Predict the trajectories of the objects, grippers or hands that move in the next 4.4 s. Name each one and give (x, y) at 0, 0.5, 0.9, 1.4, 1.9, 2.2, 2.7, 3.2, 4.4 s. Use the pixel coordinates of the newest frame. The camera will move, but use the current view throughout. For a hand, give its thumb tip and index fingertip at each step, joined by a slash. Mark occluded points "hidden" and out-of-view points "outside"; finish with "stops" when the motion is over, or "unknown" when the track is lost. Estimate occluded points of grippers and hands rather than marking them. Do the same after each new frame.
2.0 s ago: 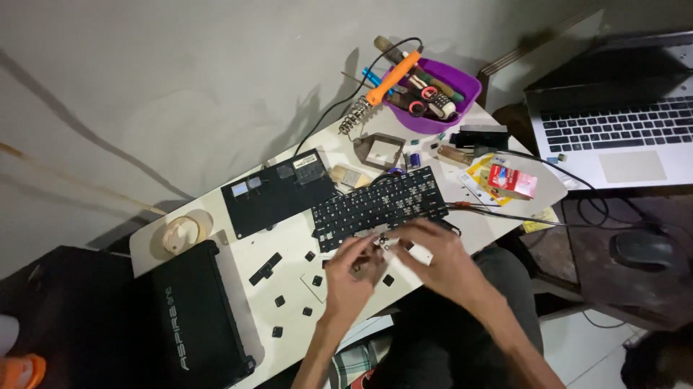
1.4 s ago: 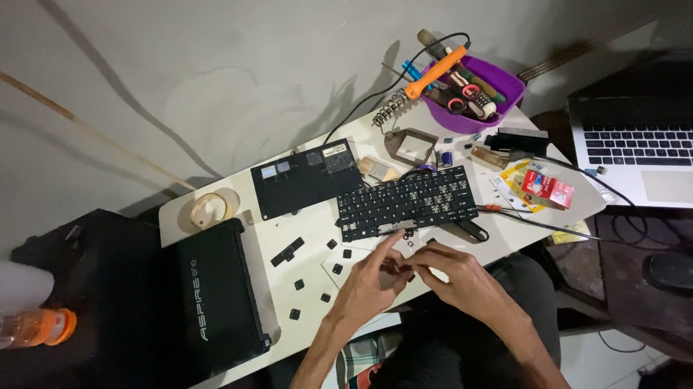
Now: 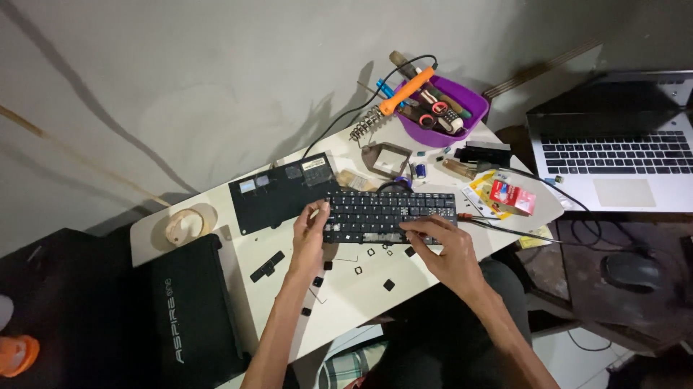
black detached laptop keyboard: (390, 217) (407, 196) (405, 196) (407, 194) stops
left hand: (325, 203)/(329, 204) (348, 185)/(352, 189) (348, 189)/(356, 186) (347, 191)/(358, 186) (349, 191)/(358, 186) (349, 192)/(359, 187) (351, 193)/(359, 187) (351, 193)/(359, 187) (362, 212)/(361, 182)
right hand: (410, 235)/(401, 226) (404, 216)/(398, 208) (380, 206)/(374, 198) (364, 203)/(358, 199) (362, 205)/(356, 199) (361, 205)/(356, 201) (363, 205)/(358, 202) (360, 206)/(358, 205) (357, 202)/(357, 199)

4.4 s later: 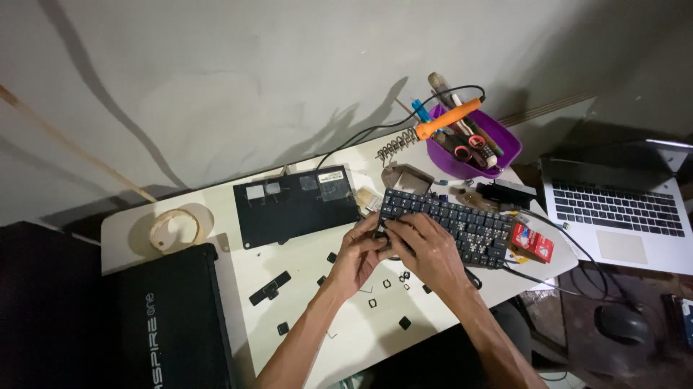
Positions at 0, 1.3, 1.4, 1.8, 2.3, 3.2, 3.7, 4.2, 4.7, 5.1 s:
black detached laptop keyboard: (445, 228) (443, 228) (441, 230) (436, 243) (494, 321) (513, 372) (543, 384) (541, 384) (538, 384) (534, 382)
left hand: (386, 241)/(387, 207) (387, 237)/(388, 205) (379, 238)/(381, 211) (377, 228)/(382, 208) (426, 260)/(433, 247) (495, 307)/(490, 292) (519, 315)/(514, 300) (515, 316)/(514, 301) (508, 314)/(513, 302) (503, 312)/(509, 302)
right hand: (388, 232)/(387, 228) (396, 230)/(394, 228) (400, 226)/(402, 224) (460, 244)/(463, 237) (505, 280)/(507, 263) (522, 321)/(526, 309) (561, 323)/(559, 316) (555, 323)/(555, 320) (549, 324)/(549, 320) (549, 320)/(546, 317)

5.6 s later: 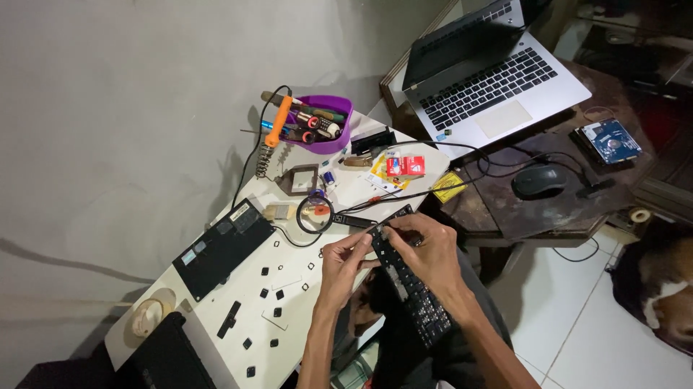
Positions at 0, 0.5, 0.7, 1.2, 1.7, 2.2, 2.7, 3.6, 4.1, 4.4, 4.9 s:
right hand: (385, 227)/(390, 222) (386, 227)/(389, 222) (384, 231)/(388, 225) (388, 235)/(383, 228) (390, 231)/(386, 227) (390, 238)/(386, 226) stops

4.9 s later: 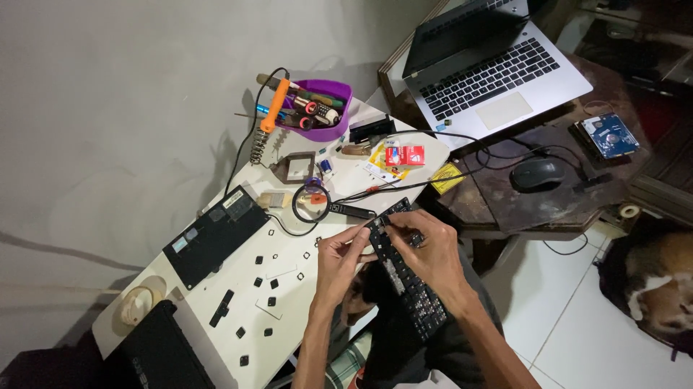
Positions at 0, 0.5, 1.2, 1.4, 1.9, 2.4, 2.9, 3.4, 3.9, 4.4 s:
left hand: (368, 230)/(374, 219) (358, 231)/(363, 221) (355, 228)/(359, 216) (354, 229)/(359, 218) (355, 230)/(361, 220) (355, 230)/(360, 219) (354, 232)/(361, 223) (355, 232)/(363, 223) (365, 232)/(364, 223) (364, 227)/(364, 218)
right hand: (389, 229)/(389, 219) (381, 228)/(381, 219) (378, 226)/(378, 217) (377, 227)/(377, 217) (372, 233)/(372, 225) (374, 234)/(371, 225) (374, 237)/(367, 228) (376, 242)/(367, 230) (377, 237)/(372, 235) (374, 228)/(365, 219)

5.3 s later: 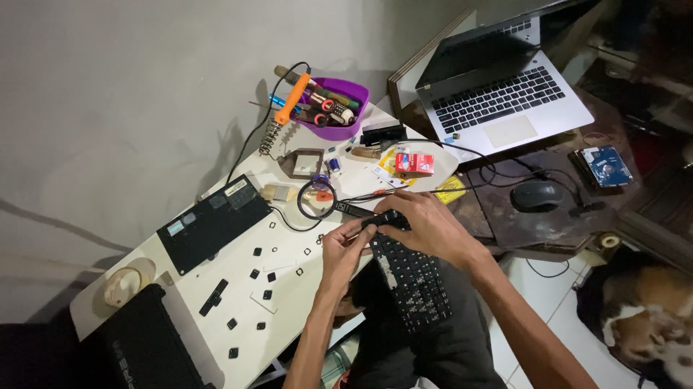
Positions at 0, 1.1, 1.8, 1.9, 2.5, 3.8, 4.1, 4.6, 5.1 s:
black detached laptop keyboard: (409, 272) (293, 263) (288, 265) (280, 265) (267, 273) (269, 278) (274, 283) (246, 266) (247, 267)
left hand: (375, 227)/(374, 218) (289, 199)/(307, 200) (269, 221)/(285, 219) (270, 217)/(286, 215) (267, 213)/(280, 211) (273, 230)/(284, 217) (276, 227)/(291, 229) (259, 201)/(286, 209) (260, 202)/(288, 213)
right hand: (383, 230)/(375, 215) (309, 204)/(311, 194) (280, 209)/(274, 192) (276, 207)/(270, 192) (267, 211)/(268, 197) (274, 211)/(279, 205) (277, 215)/(280, 206) stops

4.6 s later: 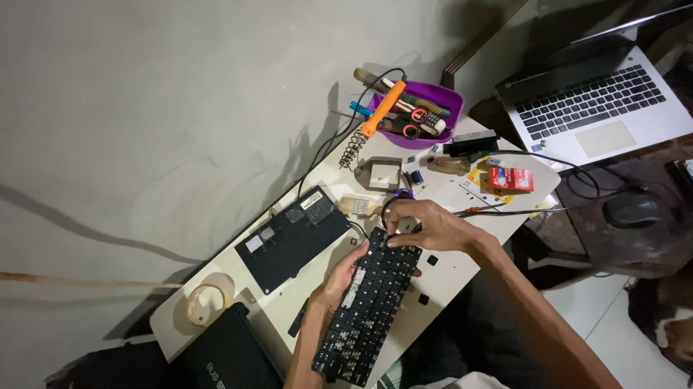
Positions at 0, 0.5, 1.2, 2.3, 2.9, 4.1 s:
black detached laptop keyboard: (367, 306) (367, 306) (367, 306) (364, 307) (359, 309) (308, 304)
left hand: (385, 239)/(406, 244) (384, 239)/(408, 248) (382, 240)/(411, 255) (363, 252)/(370, 237) (353, 249)/(366, 249) (332, 233)/(369, 265)
right hand: (387, 245)/(390, 233) (391, 246)/(392, 237) (390, 246)/(397, 242) (408, 248)/(398, 250) (405, 252)/(392, 252) (371, 253)/(362, 252)

